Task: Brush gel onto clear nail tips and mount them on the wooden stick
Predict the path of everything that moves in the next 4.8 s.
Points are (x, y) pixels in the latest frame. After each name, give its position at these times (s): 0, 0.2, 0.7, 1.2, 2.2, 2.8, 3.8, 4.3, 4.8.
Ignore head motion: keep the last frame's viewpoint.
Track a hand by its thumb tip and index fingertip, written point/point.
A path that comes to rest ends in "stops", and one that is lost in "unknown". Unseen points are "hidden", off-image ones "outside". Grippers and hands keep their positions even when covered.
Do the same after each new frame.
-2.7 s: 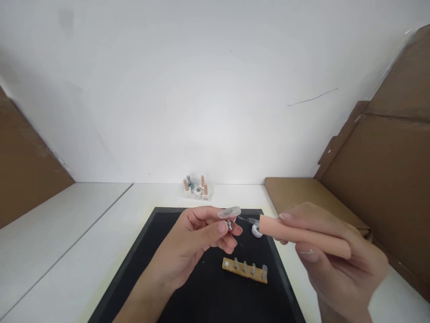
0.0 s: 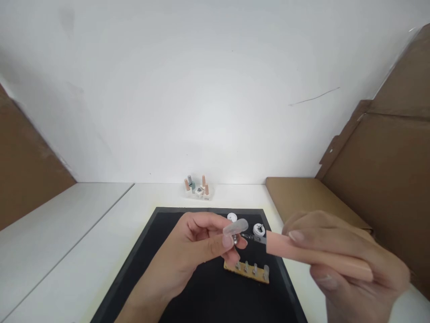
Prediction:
clear nail tip on metal holder: (235, 230) (234, 235) (229, 237) (232, 231) (238, 225) (241, 226) stops
left hand: (245, 237)/(245, 240) (244, 240)/(242, 245) (235, 238)/(238, 246) (237, 235)/(238, 242) (240, 234)/(241, 235) (242, 234)/(244, 232) (242, 237)/(243, 237) (244, 235)/(244, 236) (246, 237)/(246, 235)
right hand: (310, 268)/(295, 233) (309, 258)/(302, 236) (305, 259)/(296, 239) (306, 258)/(290, 241) (315, 266)/(293, 241) (311, 263)/(294, 243) (315, 263)/(296, 239) (312, 264)/(295, 240) (308, 263)/(289, 240)

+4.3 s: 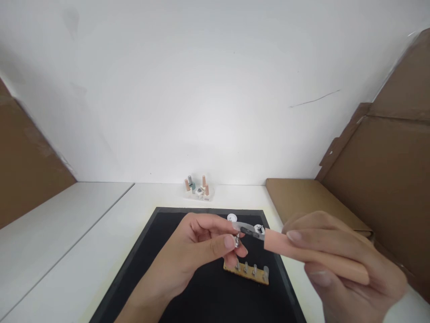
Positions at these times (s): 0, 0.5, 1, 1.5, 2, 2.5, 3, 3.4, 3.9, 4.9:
peach-handled gel brush: (306, 253) (304, 256) (308, 255) (299, 252) (306, 255) (306, 254) (305, 256) (314, 259) (317, 253) (317, 258)
right hand: (306, 264)/(291, 241) (303, 263)/(286, 241) (307, 267)/(291, 242) (298, 264)/(282, 239) (305, 263)/(287, 242) (305, 267)/(289, 240) (305, 263)/(291, 245) (311, 262)/(295, 247) (311, 258)/(296, 241) (313, 256)/(297, 245)

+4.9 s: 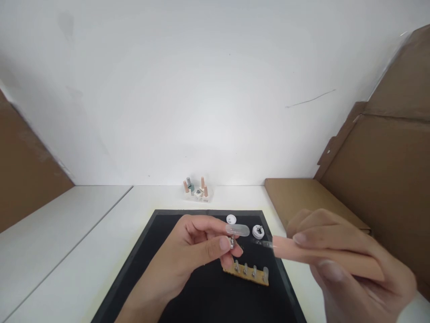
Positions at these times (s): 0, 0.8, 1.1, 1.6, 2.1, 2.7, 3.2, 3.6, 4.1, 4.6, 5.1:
peach-handled gel brush: (318, 257) (308, 258) (312, 256) (305, 260) (313, 251) (311, 253) (308, 258) (313, 249) (308, 253) (310, 253) (310, 247)
clear nail tip on metal holder: (237, 231) (245, 231) (241, 239) (244, 234) (239, 243) (240, 245) (250, 237) (238, 250) (244, 245) (239, 242) (236, 254)
left hand: (240, 241)/(239, 238) (250, 230)/(255, 232) (245, 241)/(252, 241) (245, 231)/(255, 228) (238, 242)/(249, 243) (239, 243)/(252, 246) (243, 234)/(258, 237) (233, 247)/(245, 249) (239, 242)/(254, 243) (234, 239)/(248, 236) (228, 248)/(247, 258)
right hand: (315, 255)/(297, 243) (306, 271)/(284, 253) (311, 265)/(290, 252) (310, 272)/(289, 255) (308, 259)/(294, 246) (302, 255)/(293, 248) (306, 264)/(288, 254) (307, 252)/(299, 243) (305, 256)/(291, 250) (311, 263)/(295, 251) (312, 256)/(301, 246)

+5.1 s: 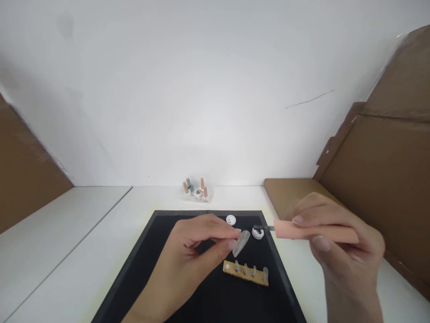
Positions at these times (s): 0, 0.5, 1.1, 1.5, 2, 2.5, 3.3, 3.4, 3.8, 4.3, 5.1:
clear nail tip on metal holder: (241, 242) (248, 248) (248, 248) (251, 245) (249, 246) (254, 235) (252, 245) (249, 248) (251, 238) (249, 239) (238, 241)
left hand: (233, 238)/(251, 244) (236, 236)/(262, 236) (236, 240)/(260, 240) (238, 236)/(262, 237) (236, 237)/(259, 240) (240, 227)/(260, 233) (232, 236)/(251, 243) (229, 239)/(248, 246) (233, 232)/(250, 236) (234, 231)/(251, 237) (232, 238)/(245, 246)
right hand: (309, 239)/(299, 230) (306, 238)/(293, 230) (307, 236)/(295, 229) (304, 239)/(291, 232) (304, 237)/(293, 230) (308, 248)/(291, 243) (301, 235)/(291, 234) (301, 232)/(292, 233) (302, 238)/(290, 235) (304, 237)/(289, 233) (308, 235)/(292, 228)

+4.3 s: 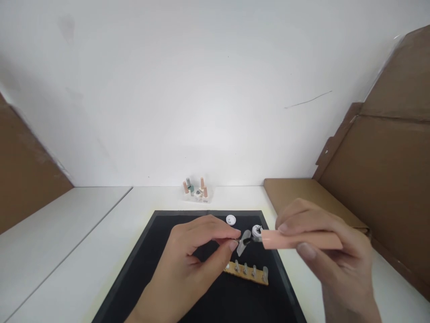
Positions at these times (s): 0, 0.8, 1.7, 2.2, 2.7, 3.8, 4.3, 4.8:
peach-handled gel brush: (294, 240) (295, 236) (296, 230) (296, 226) (286, 220) (289, 225) (332, 228) (338, 223)
clear nail tip on metal holder: (243, 242) (234, 243) (225, 227) (216, 252) (220, 263) (222, 265) (226, 263) (226, 263)
left hand: (229, 235)/(245, 241) (227, 241)/(239, 250) (227, 238)/(227, 236) (220, 257)/(219, 258) (222, 263)/(221, 255) (221, 268)/(221, 258) (221, 298)/(227, 294) (235, 289)/(235, 273)
right hand: (294, 242)/(280, 239) (298, 240)/(283, 233) (297, 228)/(288, 224) (294, 222)/(286, 224) (284, 217)/(277, 221) (286, 221)/(281, 224) (325, 223)/(325, 228) (332, 217)/(331, 226)

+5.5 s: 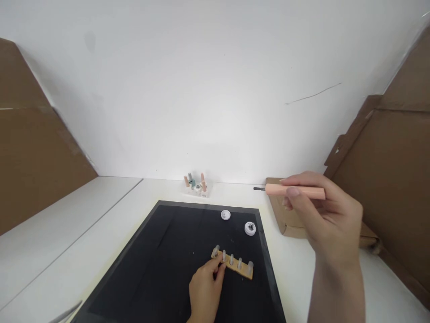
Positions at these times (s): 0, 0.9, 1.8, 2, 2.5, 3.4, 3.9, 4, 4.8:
peach-handled gel brush: (290, 191) (262, 209) (252, 217) (252, 217) (255, 186) (217, 174) (214, 181) (214, 183) (221, 184)
clear nail tip on metal holder: (224, 256) (222, 264) (222, 259) (214, 228) (208, 174) (211, 197) (222, 207) (223, 209) (223, 212)
left hand: (219, 265)/(224, 257) (221, 269)/(225, 268) (219, 262)/(222, 260) (214, 233)/(214, 231) (199, 169)/(200, 168) (191, 186)/(191, 187) (201, 194)/(206, 190) stops
right hand: (286, 186)/(280, 190) (252, 207)/(255, 210) (244, 219)/(244, 217) (243, 217)/(244, 215) (252, 178)/(247, 190) (219, 170)/(218, 173) (215, 185)/(208, 182) (213, 185)/(208, 185) (218, 185)/(213, 189)

